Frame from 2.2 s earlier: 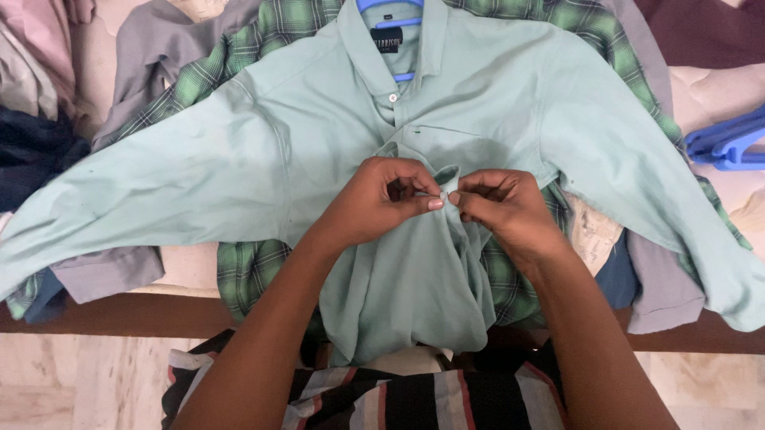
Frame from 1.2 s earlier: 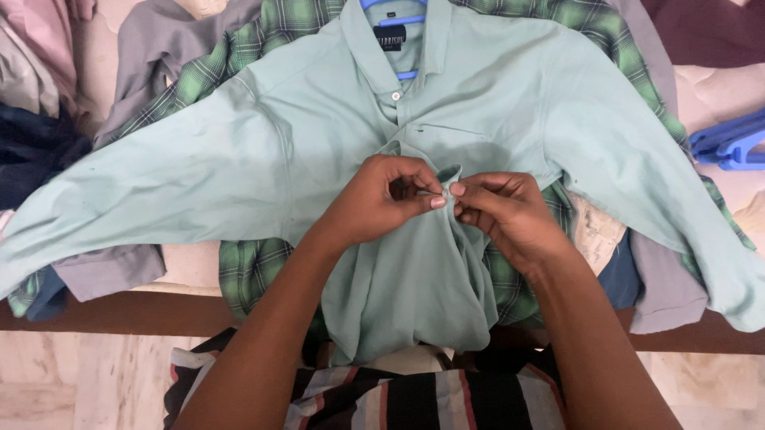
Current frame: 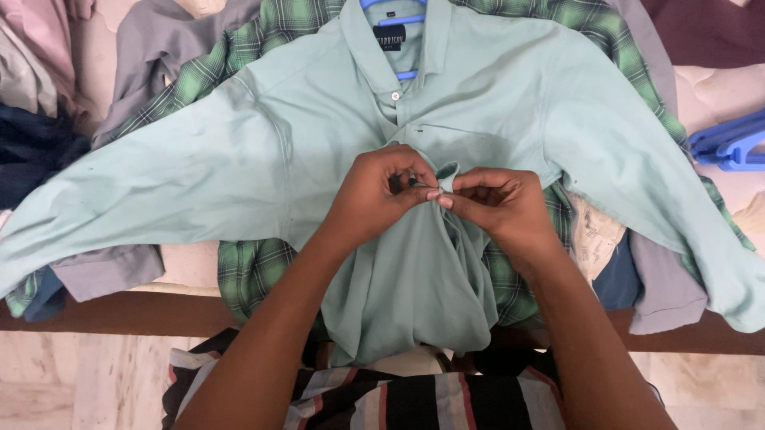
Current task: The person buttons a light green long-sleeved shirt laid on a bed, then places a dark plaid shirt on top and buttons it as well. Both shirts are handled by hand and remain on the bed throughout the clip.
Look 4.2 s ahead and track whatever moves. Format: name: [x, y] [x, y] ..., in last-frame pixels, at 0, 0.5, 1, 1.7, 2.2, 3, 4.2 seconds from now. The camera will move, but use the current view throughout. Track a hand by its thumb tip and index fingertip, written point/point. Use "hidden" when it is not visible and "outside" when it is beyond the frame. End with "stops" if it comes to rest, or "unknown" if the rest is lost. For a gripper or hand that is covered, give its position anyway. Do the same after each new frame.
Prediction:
left hand: [439, 195]/[431, 189] [437, 197]/[433, 193] [449, 204]/[470, 165] [440, 206]/[435, 202] [443, 206]/[440, 201] [442, 198]/[445, 195] [413, 156]/[410, 186]
right hand: [446, 203]/[447, 191] [447, 200]/[452, 187] [439, 210]/[439, 204] [454, 202]/[452, 194] [451, 208]/[455, 200] [454, 202]/[455, 194] [485, 200]/[477, 196]

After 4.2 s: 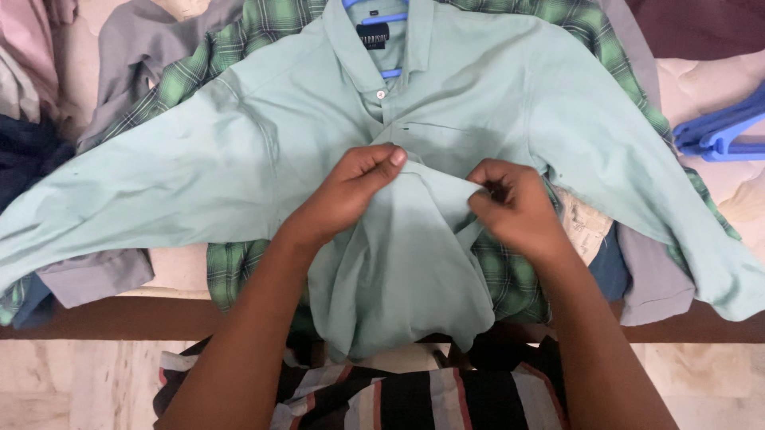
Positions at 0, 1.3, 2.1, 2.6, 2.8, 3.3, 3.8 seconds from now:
light green long-sleeved shirt on a blue hanger: [394, 165] [391, 167] [394, 168] [400, 175] stops
left hand: [401, 157]/[399, 187] [365, 170]/[373, 167] [360, 166]/[376, 154] [358, 139]/[359, 122] [333, 127]/[324, 92] [294, 137]/[251, 85] [294, 141]/[243, 78]
right hand: [474, 200]/[465, 196] [428, 222]/[433, 226] [397, 379]/[390, 367] [442, 357]/[440, 337] [410, 334]/[439, 334] [433, 203]/[462, 219] [441, 202]/[472, 215]

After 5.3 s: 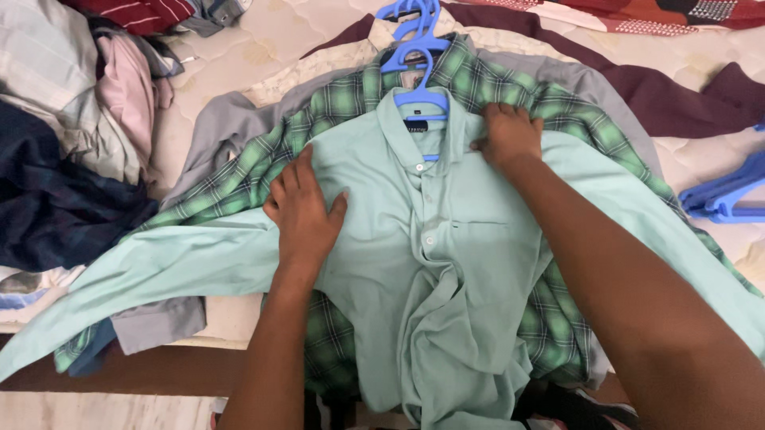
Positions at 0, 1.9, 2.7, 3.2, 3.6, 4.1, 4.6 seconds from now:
light green long-sleeved shirt on a blue hanger: [428, 240] [441, 295] [449, 291] [460, 320] [445, 319] [430, 301] [442, 209]
left hand: [347, 196]/[307, 146] [271, 282]/[253, 234] [11, 313]/outside [172, 309]/[175, 249] [365, 291]/[360, 272] [374, 218]/[347, 204] [310, 84]/[311, 84]
right hand: [473, 147]/[486, 115] [717, 169]/[727, 153] outside outside/[746, 222] [624, 261]/[623, 236] [573, 226]/[570, 202] [591, 78]/[607, 40]

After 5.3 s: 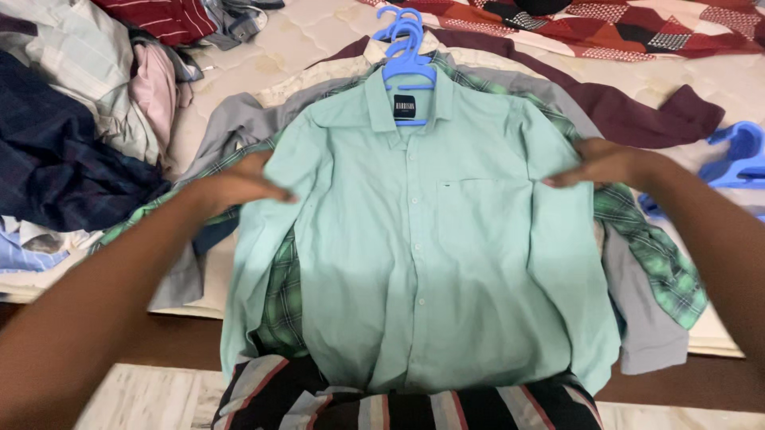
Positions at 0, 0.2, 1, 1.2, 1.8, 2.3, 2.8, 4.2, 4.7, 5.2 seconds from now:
light green long-sleeved shirt on a blue hanger: [416, 239] [415, 244] [426, 288] [419, 290] [417, 234] [416, 224] [416, 224] [408, 223] [417, 227] [413, 243]
left hand: [287, 198]/[284, 163] [207, 188]/[204, 174] [78, 262]/[82, 243] [235, 201]/[222, 196] [334, 108]/[325, 81] [286, 386]/[259, 340] [223, 426]/[217, 427] [329, 297]/[310, 276] [292, 282]/[290, 283] [196, 266]/[194, 265]
right hand: [552, 179]/[573, 151] [629, 171]/[632, 164] [700, 235]/[694, 222] [606, 198]/[611, 185] [485, 117]/[492, 92] [544, 378]/[572, 341] outside [516, 301]/[549, 289] [554, 307]/[569, 315] [504, 305]/[524, 274]

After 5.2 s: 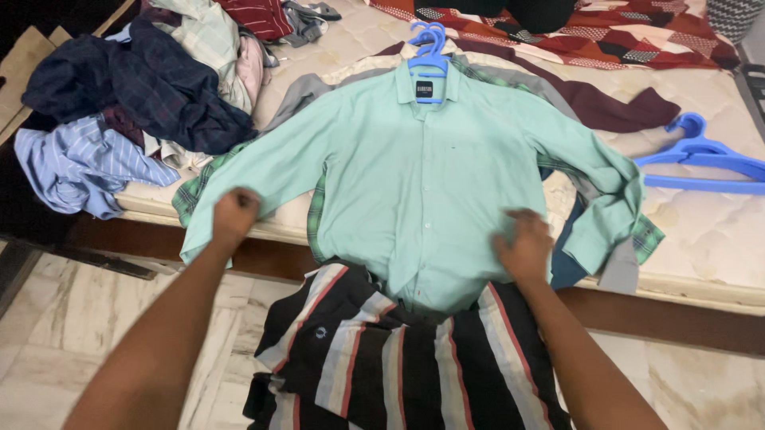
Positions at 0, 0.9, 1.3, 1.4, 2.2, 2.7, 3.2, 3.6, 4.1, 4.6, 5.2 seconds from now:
dark navy plaid shirt: [146, 90] [194, 66] [272, 146] [272, 151] [269, 173] [379, 218] [387, 222] [419, 218] [479, 225] [476, 213] [442, 199]
left hand: [256, 199]/[254, 199] [330, 83]/[322, 73] [445, 189]/[445, 180] [418, 202]/[413, 191] [274, 150]/[257, 147] [491, 242]/[464, 210] [427, 193]/[420, 171] [396, 212]/[378, 169] [388, 222]/[397, 181] [430, 169]/[443, 162] [429, 175]/[428, 176]
right hand: [496, 241]/[512, 215] [446, 254]/[462, 212] [446, 255]/[461, 214] [446, 257]/[460, 214] [441, 261]/[456, 218] [493, 199]/[464, 207] [452, 225]/[453, 212] [517, 209]/[518, 199] [561, 225]/[598, 231] [549, 194]/[555, 190] [452, 198]/[458, 177]

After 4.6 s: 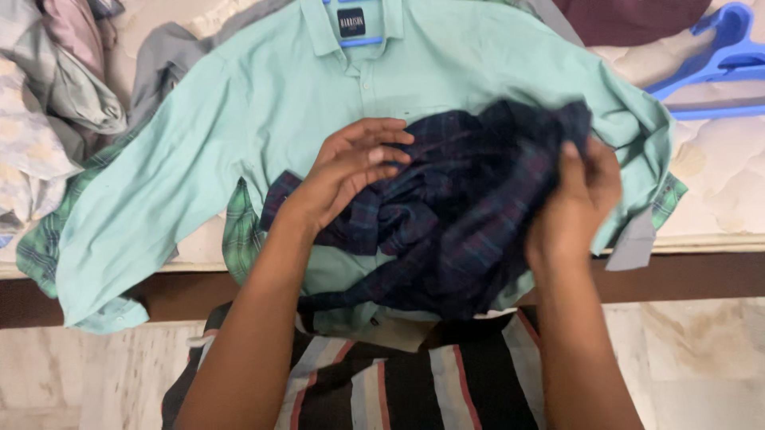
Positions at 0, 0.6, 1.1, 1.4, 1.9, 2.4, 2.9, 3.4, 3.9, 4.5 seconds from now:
dark navy plaid shirt: [460, 209] [411, 202] [402, 199] [404, 199] [397, 200] [405, 196] [437, 177] [440, 181] stops
left hand: [383, 155]/[404, 123] [387, 143]/[386, 140] [329, 107]/[330, 144] [354, 126]/[358, 148] [381, 145]/[376, 144] [353, 125]/[376, 133] [297, 138]/[294, 121] [373, 156]/[369, 158] [372, 168]/[382, 151] [371, 178]/[379, 153]
right hand: [564, 153]/[573, 142] [423, 173]/[430, 139] [434, 159]/[436, 157] [445, 143]/[441, 151] [388, 177]/[387, 170] [426, 162]/[461, 111] [531, 142]/[591, 96] [426, 150]/[416, 133] [388, 176]/[388, 151] [406, 171]/[418, 161]

